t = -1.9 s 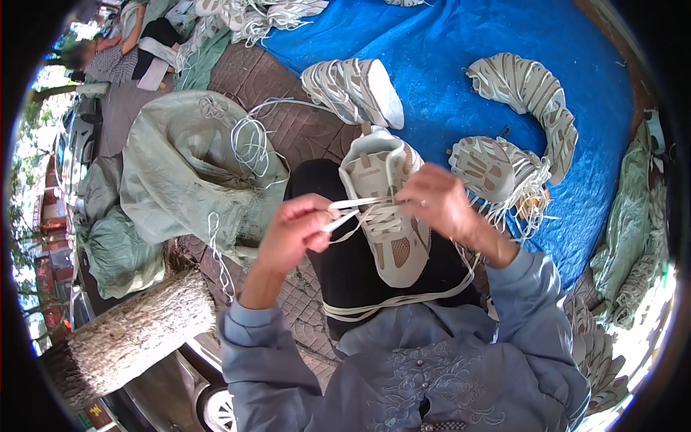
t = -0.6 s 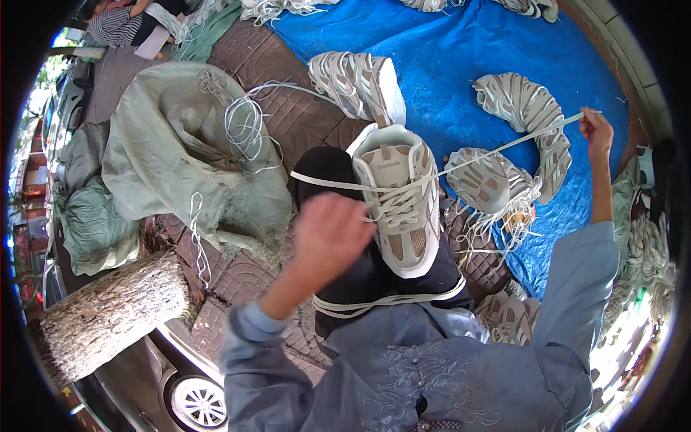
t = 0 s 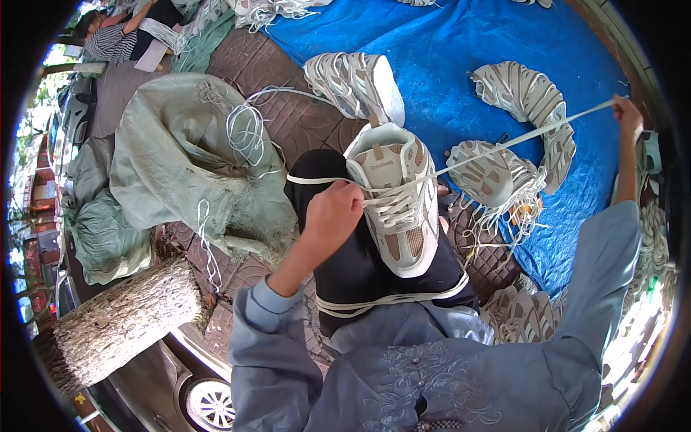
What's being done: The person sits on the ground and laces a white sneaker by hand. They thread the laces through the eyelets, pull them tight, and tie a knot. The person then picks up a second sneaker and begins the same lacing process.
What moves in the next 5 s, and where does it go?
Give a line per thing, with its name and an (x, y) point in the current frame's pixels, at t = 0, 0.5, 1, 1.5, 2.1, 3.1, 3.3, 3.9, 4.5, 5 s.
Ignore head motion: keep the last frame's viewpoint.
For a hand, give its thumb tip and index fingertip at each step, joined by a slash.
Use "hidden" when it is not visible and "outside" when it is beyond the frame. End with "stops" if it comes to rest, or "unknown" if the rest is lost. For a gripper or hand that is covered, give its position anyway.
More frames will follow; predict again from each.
flat white shoelace: (397, 189) (395, 191) (386, 192) (388, 190) (395, 190) (393, 193) (391, 194) (397, 194) (382, 194) (396, 197)
left hand: (358, 199)/(358, 198) (360, 192)/(369, 177) (361, 186)/(367, 180) (328, 181)/(329, 179) (339, 158)/(340, 158) (152, 183)/(156, 177) (157, 207)/(161, 203) (228, 154)/(231, 140) (355, 191)/(355, 188) (377, 187)/(383, 181)
right hand: (616, 96)/(614, 102) (469, 171)/(460, 156) (414, 201)/(416, 196) (422, 189)/(426, 187) (498, 150)/(492, 146) (368, 140)/(358, 132) (493, 54)/(484, 47) unknown

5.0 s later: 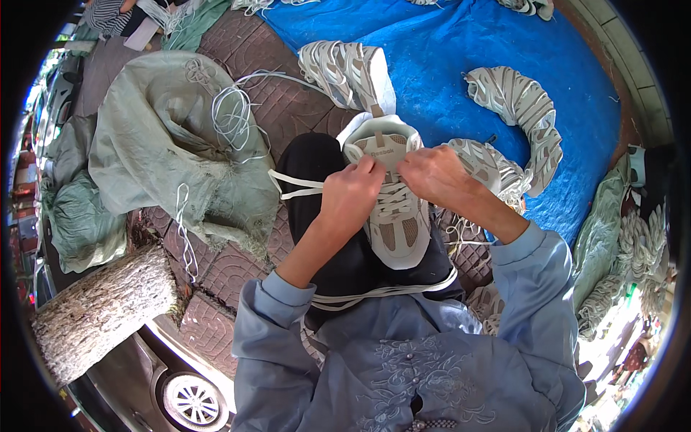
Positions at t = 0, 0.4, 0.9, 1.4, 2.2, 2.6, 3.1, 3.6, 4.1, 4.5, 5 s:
flat white shoelace: (391, 187) (383, 189) (380, 189) (380, 187) (379, 190) (385, 187) (382, 188) (381, 190) (374, 191) stops
left hand: (372, 175)/(379, 170) (365, 177)/(373, 173) (365, 187)/(370, 177) (365, 183)/(370, 175) (363, 184)/(369, 174) (374, 175)/(377, 170) (362, 187)/(364, 182) (359, 183)/(363, 178) (362, 175)/(360, 166) (355, 185)/(362, 178) (358, 179)/(363, 173)
right hand: (412, 173)/(411, 173) (395, 180)/(398, 179) (389, 184)/(395, 181) (395, 183)/(396, 178) (389, 180)/(387, 175) (395, 180)/(393, 170) (393, 185)/(390, 174) (390, 184)/(387, 173) (389, 186)/(386, 173) stops

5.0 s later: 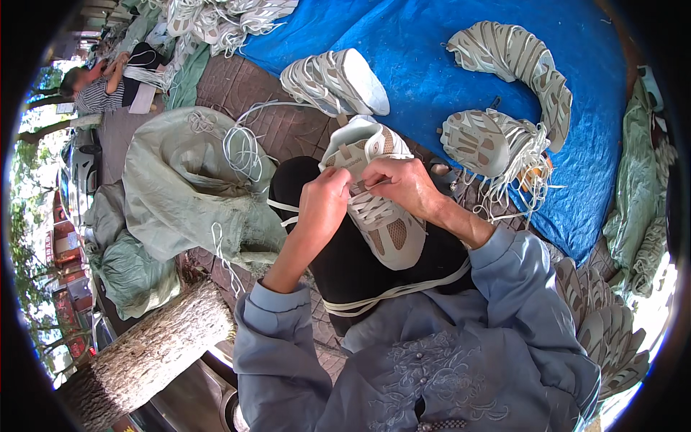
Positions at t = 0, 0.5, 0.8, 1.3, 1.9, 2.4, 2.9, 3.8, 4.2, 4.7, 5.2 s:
flat white shoelace: (363, 195) (362, 200) (363, 202) (363, 201) (371, 198) (376, 193) (366, 199) (366, 195) (381, 194) stops
left hand: (346, 188)/(347, 182) (347, 199)/(351, 191) (343, 204)/(349, 193) (349, 203)/(355, 193) (358, 192)/(359, 190) (372, 210)/(370, 194) (384, 213)/(380, 197) (359, 208)/(356, 193) (366, 192)/(361, 180) (353, 191)/(352, 187) (357, 189)/(356, 182)
right hand: (374, 189)/(369, 179) (374, 192)/(369, 184) (374, 195)/(369, 187) (378, 196)/(372, 187) (380, 195)/(376, 190) (388, 186)/(382, 178) (372, 186)/(365, 177) (375, 175)/(370, 171) (375, 174)/(374, 172) (374, 173)/(364, 169) (371, 167)/(362, 164)

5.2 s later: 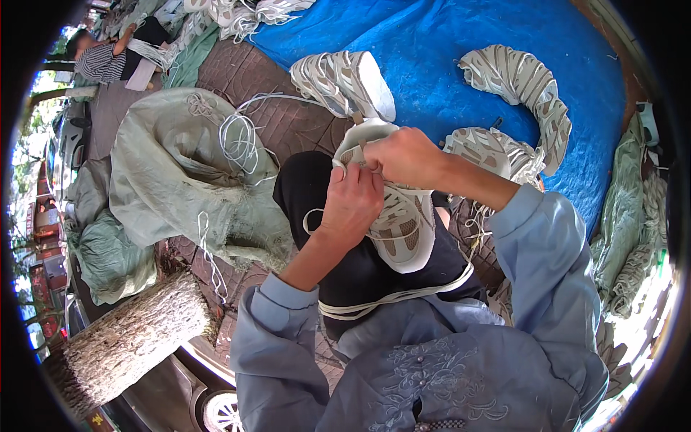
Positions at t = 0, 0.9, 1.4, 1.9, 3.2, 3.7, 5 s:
flat white shoelace: (390, 195) (388, 195) (389, 197) (380, 186) (376, 188) (381, 186) (387, 193)
left hand: (367, 190)/(368, 183) (363, 191)/(362, 189) (363, 192)/(366, 184) (249, 193)/(249, 192) (186, 202)/(190, 194) (216, 215)/(217, 210) (377, 191)/(374, 191)
right hand: (384, 169)/(375, 166) (389, 164)/(379, 163) (386, 173)/(382, 168) (434, 129)/(424, 127) (525, 77)/(515, 64) (415, 185)/(412, 185) (396, 192)/(401, 187)

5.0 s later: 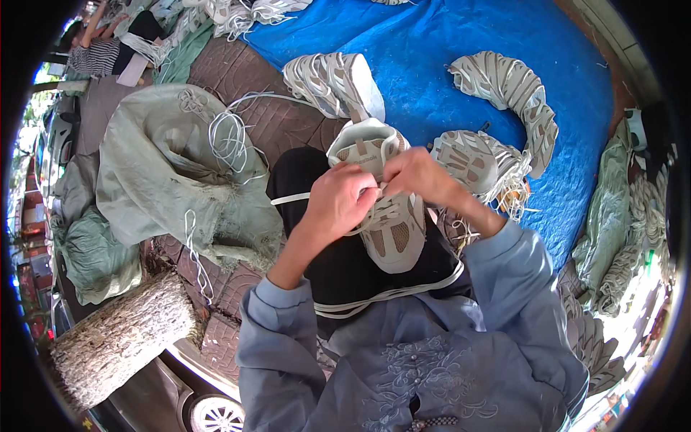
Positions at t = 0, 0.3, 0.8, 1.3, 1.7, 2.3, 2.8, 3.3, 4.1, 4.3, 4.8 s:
flat white shoelace: (380, 190) (375, 189) (371, 187) (372, 183) (373, 182) (378, 180) (386, 174) (380, 177) (381, 179) (393, 170) (374, 184)
left hand: (371, 188)/(367, 188) (350, 194)/(351, 178) (324, 193)/(325, 189) (288, 185)/(289, 182) (285, 189)/(291, 184) (287, 189)/(291, 182) (373, 183)/(368, 185) (364, 190)/(365, 186) (359, 197)/(362, 191) (379, 180)/(384, 174) (357, 180)/(366, 180)
right hand: (388, 190)/(393, 184) (396, 183)/(403, 186) (390, 188)/(401, 187) (407, 178)/(395, 160) (467, 119)/(455, 105) (536, 85)/(533, 83) (504, 110)/(504, 111) (522, 107)/(521, 109) (547, 75)/(545, 72) (535, 86)/(532, 81) (378, 181)/(379, 173)

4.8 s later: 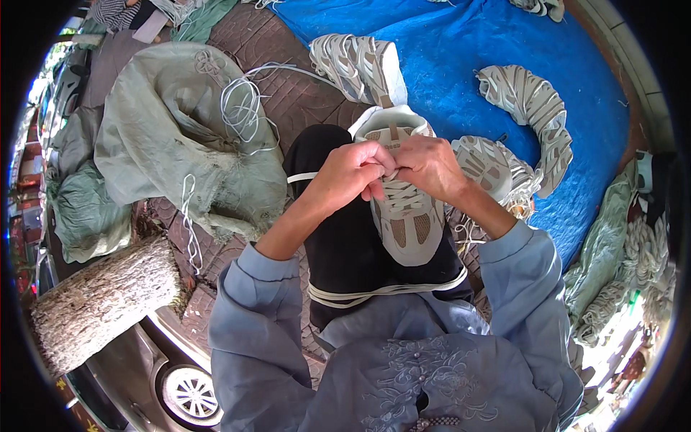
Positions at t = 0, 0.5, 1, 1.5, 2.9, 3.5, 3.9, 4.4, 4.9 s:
flat white shoelace: (395, 176) (396, 182) (403, 179) (402, 179) (417, 180) (403, 173) (402, 171) (400, 170) (369, 175)
left hand: (380, 169)/(388, 171) (388, 188)/(389, 181) (380, 193)/(386, 194) (386, 187)/(388, 186) (400, 191)/(400, 184) (347, 184)/(346, 177) (334, 165)/(337, 161) (127, 186)/(128, 182) (149, 186)/(151, 184)
right hand: (399, 173)/(401, 166) (406, 178)/(406, 173) (434, 179)/(431, 161) (436, 182)/(439, 181) (495, 177)/(501, 177) (486, 163)/(486, 163) (523, 142)/(518, 141) (621, 139)/(617, 128) (592, 145)/(593, 130)

